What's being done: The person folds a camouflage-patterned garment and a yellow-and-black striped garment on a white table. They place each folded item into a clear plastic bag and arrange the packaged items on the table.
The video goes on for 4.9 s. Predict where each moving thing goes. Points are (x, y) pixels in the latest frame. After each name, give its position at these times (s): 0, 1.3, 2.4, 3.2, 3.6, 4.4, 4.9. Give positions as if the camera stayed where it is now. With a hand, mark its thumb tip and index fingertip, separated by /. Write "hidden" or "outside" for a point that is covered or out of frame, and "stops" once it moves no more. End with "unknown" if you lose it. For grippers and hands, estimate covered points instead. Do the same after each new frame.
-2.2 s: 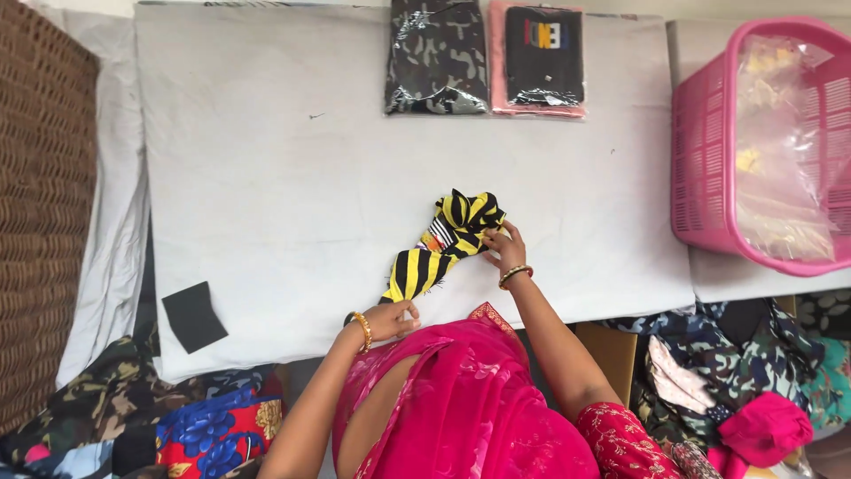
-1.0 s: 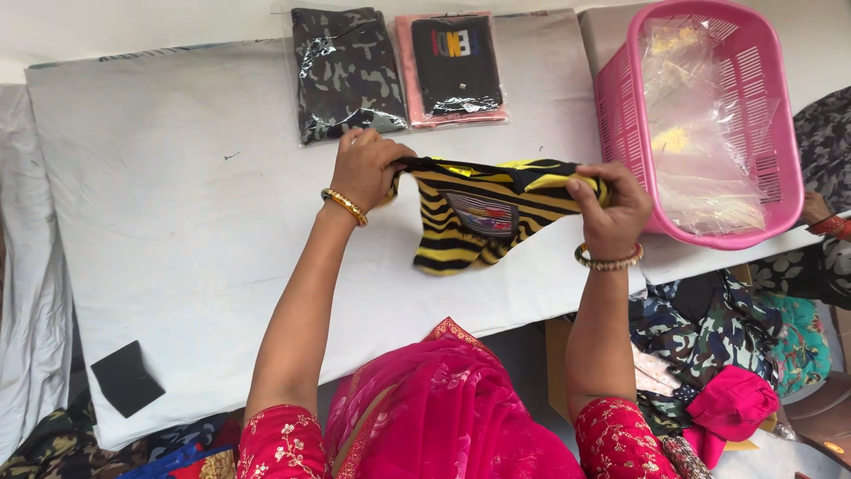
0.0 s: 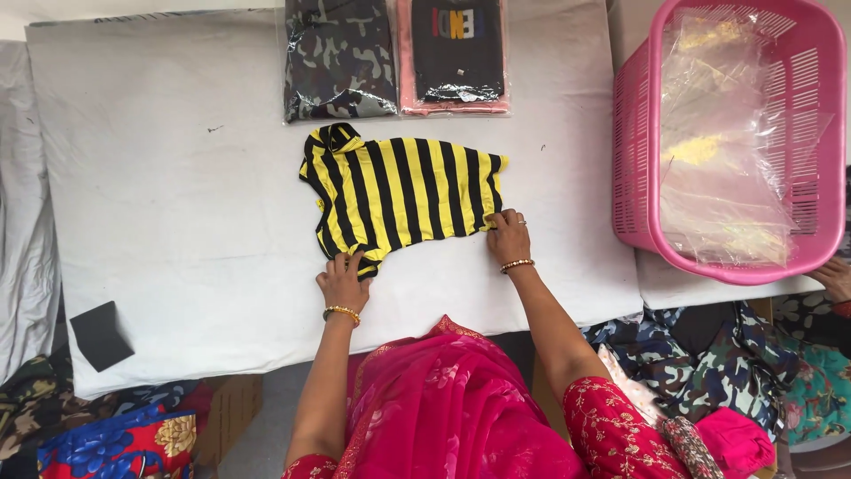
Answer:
yellow-and-black striped shirt: (403, 194) (404, 187) (396, 220) (396, 220) (391, 218) (401, 213) (393, 229)
left hand: (370, 283)/(359, 252) (342, 248)/(327, 239) (304, 273)/(303, 271) (311, 262)/(303, 258) (296, 228)/(292, 215) (312, 160)/(308, 154) (295, 233)/(305, 225)
right hand: (493, 233)/(488, 218) (495, 222)/(493, 210) (491, 242)/(490, 244) (487, 245)/(494, 249) (490, 193)/(493, 193) (481, 152)/(479, 147) (482, 195)/(478, 192)

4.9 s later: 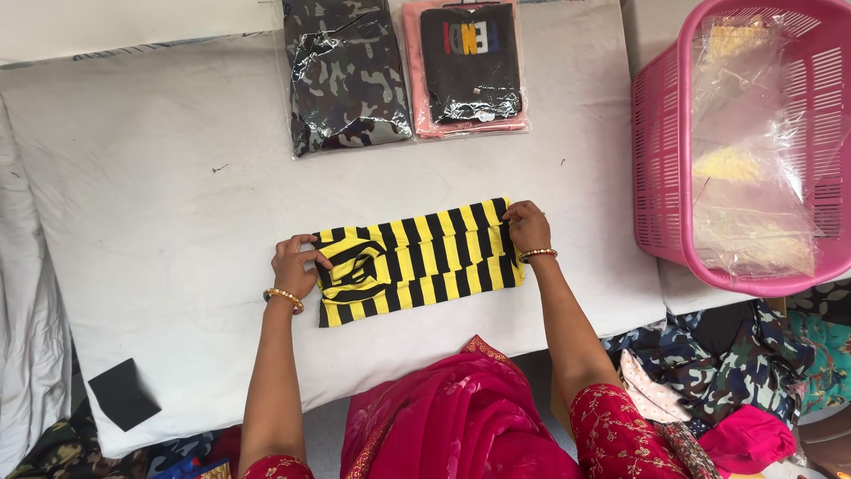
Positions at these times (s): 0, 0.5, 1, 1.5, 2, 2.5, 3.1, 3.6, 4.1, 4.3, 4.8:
yellow-and-black striped shirt: (419, 262) (422, 259) (416, 236) (415, 239) (416, 237) (417, 240) (422, 249) (389, 256) (384, 250) (385, 250) (361, 250)
left hand: (318, 274)/(329, 266) (332, 246)/(325, 236) (321, 214)/(314, 203) (348, 258)/(351, 253) (361, 275)/(362, 251) (394, 267)/(392, 253) (488, 245)/(494, 230) (383, 249)/(408, 229) (409, 275)/(386, 244) (405, 278)/(389, 240) (345, 284)/(326, 250)
right hand: (509, 220)/(504, 218) (494, 213)/(498, 201) (495, 194)/(498, 176) (480, 246)/(476, 236) (509, 243)/(526, 222) (496, 241)/(526, 207) (499, 250)/(503, 203) (405, 274)/(397, 235) (396, 222)/(366, 209) (398, 218)/(384, 218) (334, 219)/(321, 210)

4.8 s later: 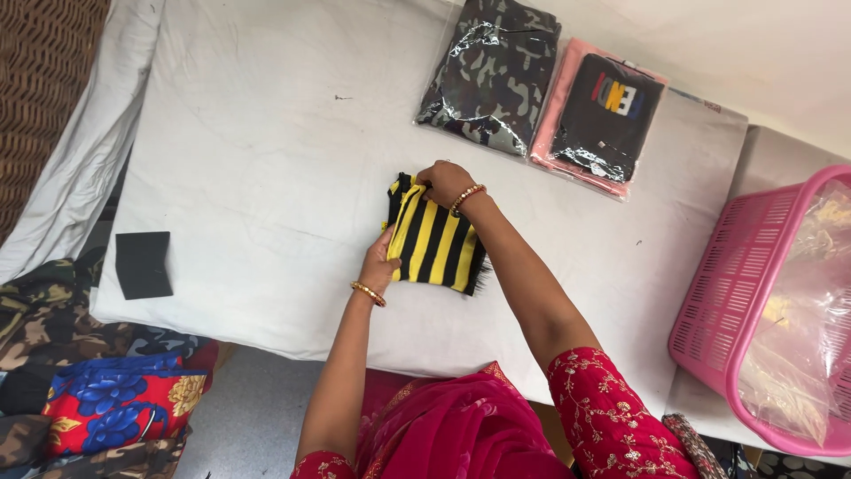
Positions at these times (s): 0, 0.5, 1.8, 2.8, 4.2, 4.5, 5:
yellow-and-black striped shirt: (433, 239) (425, 232) (470, 245) (466, 239) (463, 230) stops
clear plastic bag: hidden hidden hidden hidden (682, 260) (527, 230) (509, 251)
left hand: (403, 262)/(401, 223) (384, 244)/(360, 221) (443, 238)/(452, 220) (500, 274)/(512, 243) (494, 262)/(500, 259) (447, 237)/(458, 230) (456, 233)/(456, 232)
right hand: (427, 199)/(419, 185) (410, 192)/(394, 168) (529, 262)/(534, 249) (549, 266)/(566, 242) (569, 324)/(570, 304) (501, 345)/(492, 329) (505, 347)/(492, 332)

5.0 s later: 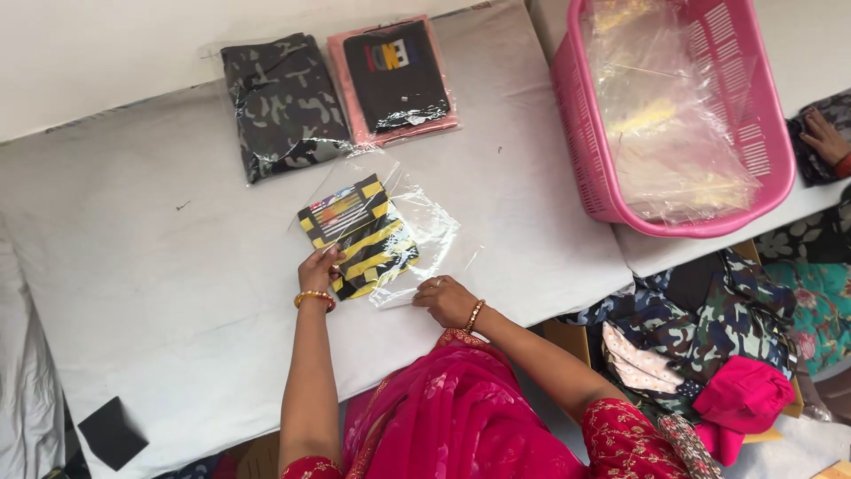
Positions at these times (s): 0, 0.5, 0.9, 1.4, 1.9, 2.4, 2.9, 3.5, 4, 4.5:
yellow-and-black striped shirt: (358, 236) (358, 236) (358, 236) (368, 243) (367, 244) (384, 242) (381, 245) (386, 248) (388, 227) (402, 236)
clear plastic bag: (383, 233) (250, 188) (223, 244) (203, 261) (217, 265) stops
left hand: (335, 249)/(338, 248) (317, 252)/(317, 245) (286, 318)/(299, 284) (287, 311)/(323, 282) (357, 312)/(345, 275) (349, 302)/(347, 281) (358, 294)/(345, 279) (378, 272)/(359, 278) (419, 269)/(396, 248) (261, 260)/(219, 254)
right hand: (434, 309)/(415, 305) (408, 284)/(393, 271) (402, 256)/(396, 239) (389, 249)/(406, 221) (387, 254)/(390, 234) (409, 245)/(411, 231) (400, 250)/(406, 229) (400, 253)/(407, 222) (381, 252)/(396, 221) (406, 244)/(405, 220)

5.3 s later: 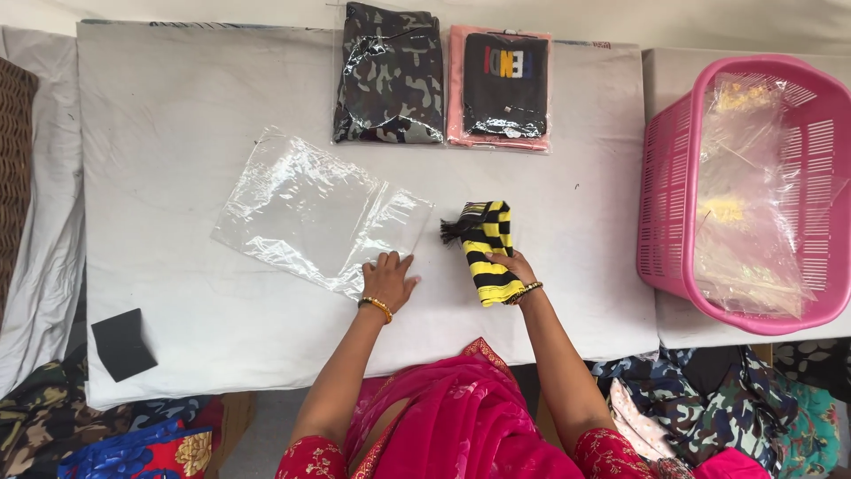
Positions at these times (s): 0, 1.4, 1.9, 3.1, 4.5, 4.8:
yellow-and-black striped shirt: (487, 249) (397, 255) (375, 246) (385, 246) (376, 211) (370, 205)
clear plastic bag: (323, 217) (338, 228) (335, 220) (353, 223) (362, 209) (355, 197)
left hand: (417, 281)/(411, 257) (395, 281)/(414, 244) (391, 274)/(416, 240) (377, 314)/(358, 284) (422, 317)/(418, 288) (423, 313)/(420, 279)
right hand: (487, 254)/(483, 248) (404, 272)/(405, 255) (394, 266)/(385, 241) (389, 275)/(376, 253) (389, 251)/(365, 239) (384, 253)/(359, 248)

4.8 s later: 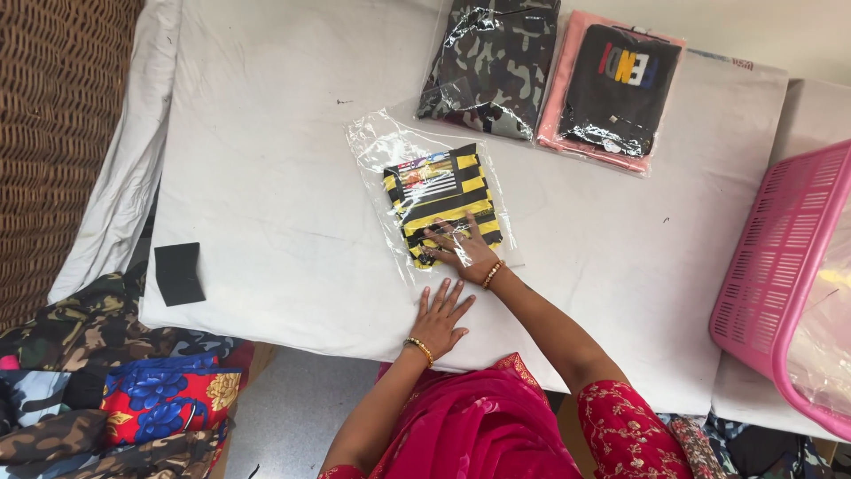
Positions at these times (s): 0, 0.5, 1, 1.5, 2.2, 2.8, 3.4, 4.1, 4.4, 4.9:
yellow-and-black striped shirt: (443, 208) (429, 182) (437, 246) (432, 201) (429, 204) (432, 197) (427, 199) (432, 205) (432, 205) (447, 216)
clear plastic bag: (432, 200) (423, 199) (433, 238) (430, 228) (427, 229) (429, 223) (425, 226) (435, 241) (436, 241) (446, 223)
left hand: (467, 331)/(474, 297) (468, 334)/(473, 298) (463, 355)/(461, 329) (466, 359)/(469, 321) (465, 361)/(466, 322) (467, 361)/(467, 321) (467, 360)/(468, 319) (374, 294)/(403, 274) (374, 284)/(403, 267) (385, 288)/(389, 261)
right hand: (443, 260)/(420, 249) (435, 226)/(407, 220) (423, 278)/(415, 251) (405, 235)/(407, 203) (406, 205)/(430, 166) (396, 220)/(410, 181) (405, 230)/(414, 194) (535, 277)/(520, 274) (505, 256)/(486, 246) (510, 242)/(508, 247)

